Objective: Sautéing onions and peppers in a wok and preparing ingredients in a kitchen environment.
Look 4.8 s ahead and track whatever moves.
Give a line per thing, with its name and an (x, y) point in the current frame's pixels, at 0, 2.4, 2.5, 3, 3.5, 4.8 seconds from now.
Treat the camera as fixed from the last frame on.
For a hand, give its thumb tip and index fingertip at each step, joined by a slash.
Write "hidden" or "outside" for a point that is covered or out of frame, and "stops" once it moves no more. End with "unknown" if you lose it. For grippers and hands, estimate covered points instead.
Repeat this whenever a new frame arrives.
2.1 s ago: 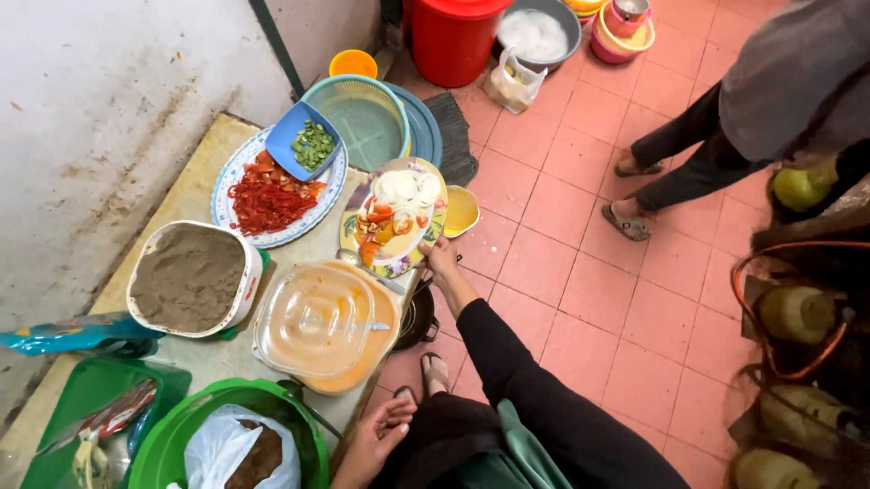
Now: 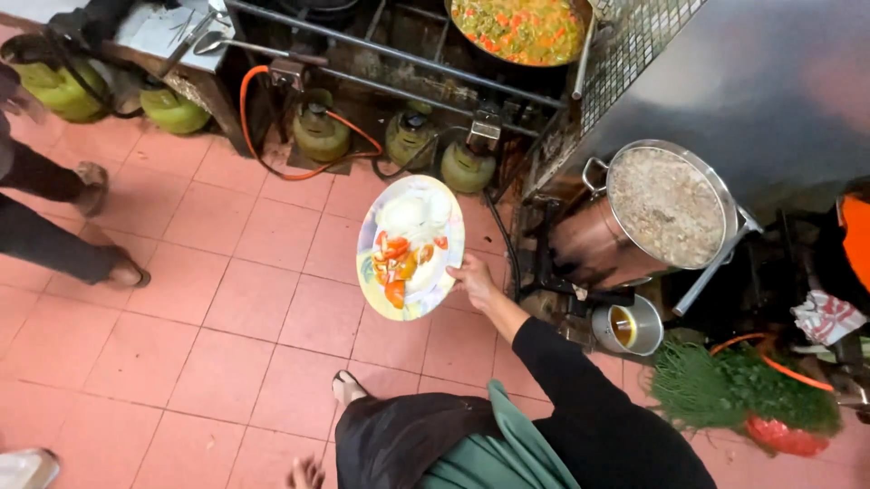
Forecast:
oval plate with vegetable print: (411, 247) (305, 49) (288, 45) (128, 17) outside outside
sliced onions and peppers: (406, 244) outside outside outside outside outside
left hand: (298, 452)/(307, 444) (248, 60)/(268, 67) (230, 65)/(249, 69) (67, 44)/(94, 45) outside outside
right hand: (444, 267)/(443, 258) (398, 162)/(399, 164) (371, 121)/(369, 121) (92, 14)/outside outside outside

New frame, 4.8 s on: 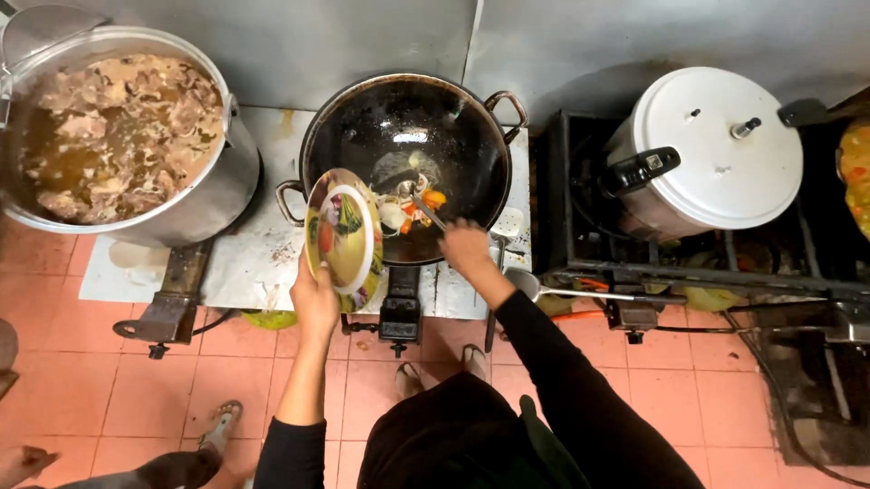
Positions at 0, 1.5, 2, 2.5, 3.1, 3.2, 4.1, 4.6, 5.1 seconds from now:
oval plate with vegetable print: (343, 240) (313, 239) (318, 258) (303, 269) (283, 245) (280, 242) (289, 214) (291, 207) (264, 232)
metal spatula with dark handle: (427, 212) (464, 195) (492, 162) (496, 182) (495, 197) (464, 189) (447, 196) (470, 211) (443, 233)
left hand: (325, 265)/(315, 239) (294, 286)/(283, 267) (302, 308)/(288, 288) (295, 325)/(280, 309) (261, 298)/(250, 277) (253, 290)/(245, 269) (303, 250)/(299, 224) (275, 249)/(269, 219) (233, 282)/(225, 261)
right hand: (442, 244)/(450, 232) (522, 232)/(516, 215) (542, 167)/(542, 166) (550, 157)/(545, 156) (534, 185)/(538, 186) (498, 194)/(501, 194) (486, 244)/(484, 247) (514, 269)/(513, 250) (488, 270)/(489, 258)

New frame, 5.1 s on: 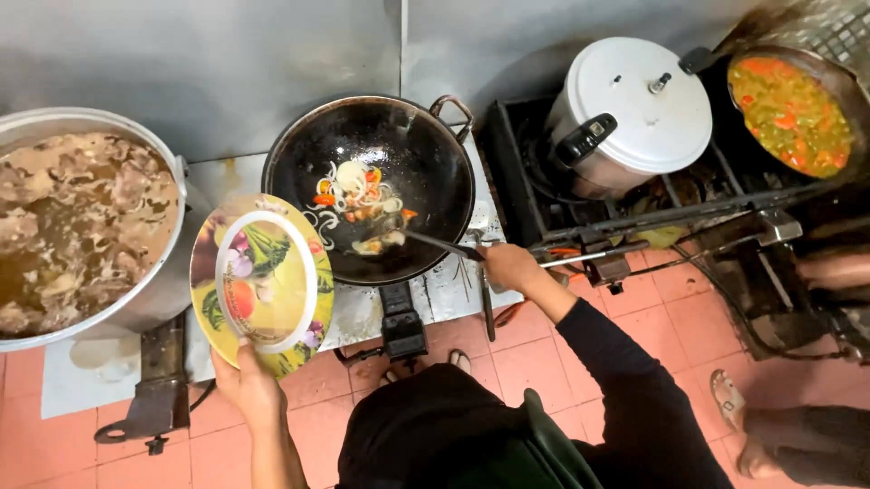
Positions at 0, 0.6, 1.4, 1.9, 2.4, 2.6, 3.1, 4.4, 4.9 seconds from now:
oval plate with vegetable print: (261, 283) (276, 305) (269, 334) (269, 316) (270, 321) (266, 314) (265, 309) (254, 308) (249, 318)
metal spatula with dark handle: (427, 239) (448, 171) (462, 159) (400, 244) (464, 194) (419, 178) (418, 225) (410, 203) (441, 227)
left hand: (243, 340)/(228, 322) (269, 365)/(246, 347) (271, 396)/(248, 385) (264, 378)/(244, 366) (263, 380)/(241, 364) (256, 375)/(237, 359) (253, 369)/(229, 353) (231, 365)/(218, 345) (228, 375)/(216, 356)
right hand: (479, 262)/(476, 251) (510, 162)/(507, 153) (490, 142)/(488, 135) (462, 230)/(456, 220) (503, 183)/(506, 185) (455, 181)/(456, 180) (468, 229)/(472, 224) (445, 246)/(445, 227) (486, 261)/(480, 246)

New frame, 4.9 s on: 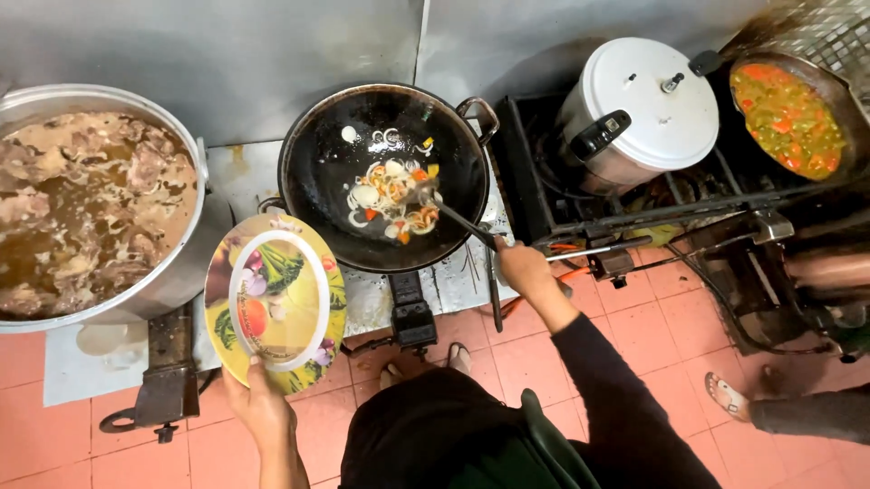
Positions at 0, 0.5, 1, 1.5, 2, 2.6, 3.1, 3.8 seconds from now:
oval plate with vegetable print: (275, 303) (279, 298) (275, 295) (278, 301) (280, 299) (432, 267) (674, 477) outside
metal spatula with dark handle: (458, 219) (453, 183) (419, 169) (401, 176) (448, 235) (503, 281) hidden hidden
left hand: (254, 359)/(241, 340) (255, 353)/(240, 332) (251, 349)/(239, 330) (254, 353)/(243, 334) (253, 350)/(241, 331) (381, 302)/(378, 278) (637, 424)/(641, 415) outside
right hand: (502, 253)/(496, 239) (497, 233)/(491, 209) (459, 221)/(458, 197) (432, 225)/(437, 207) (495, 276)/(491, 253) (520, 280)/(525, 262) outside outside

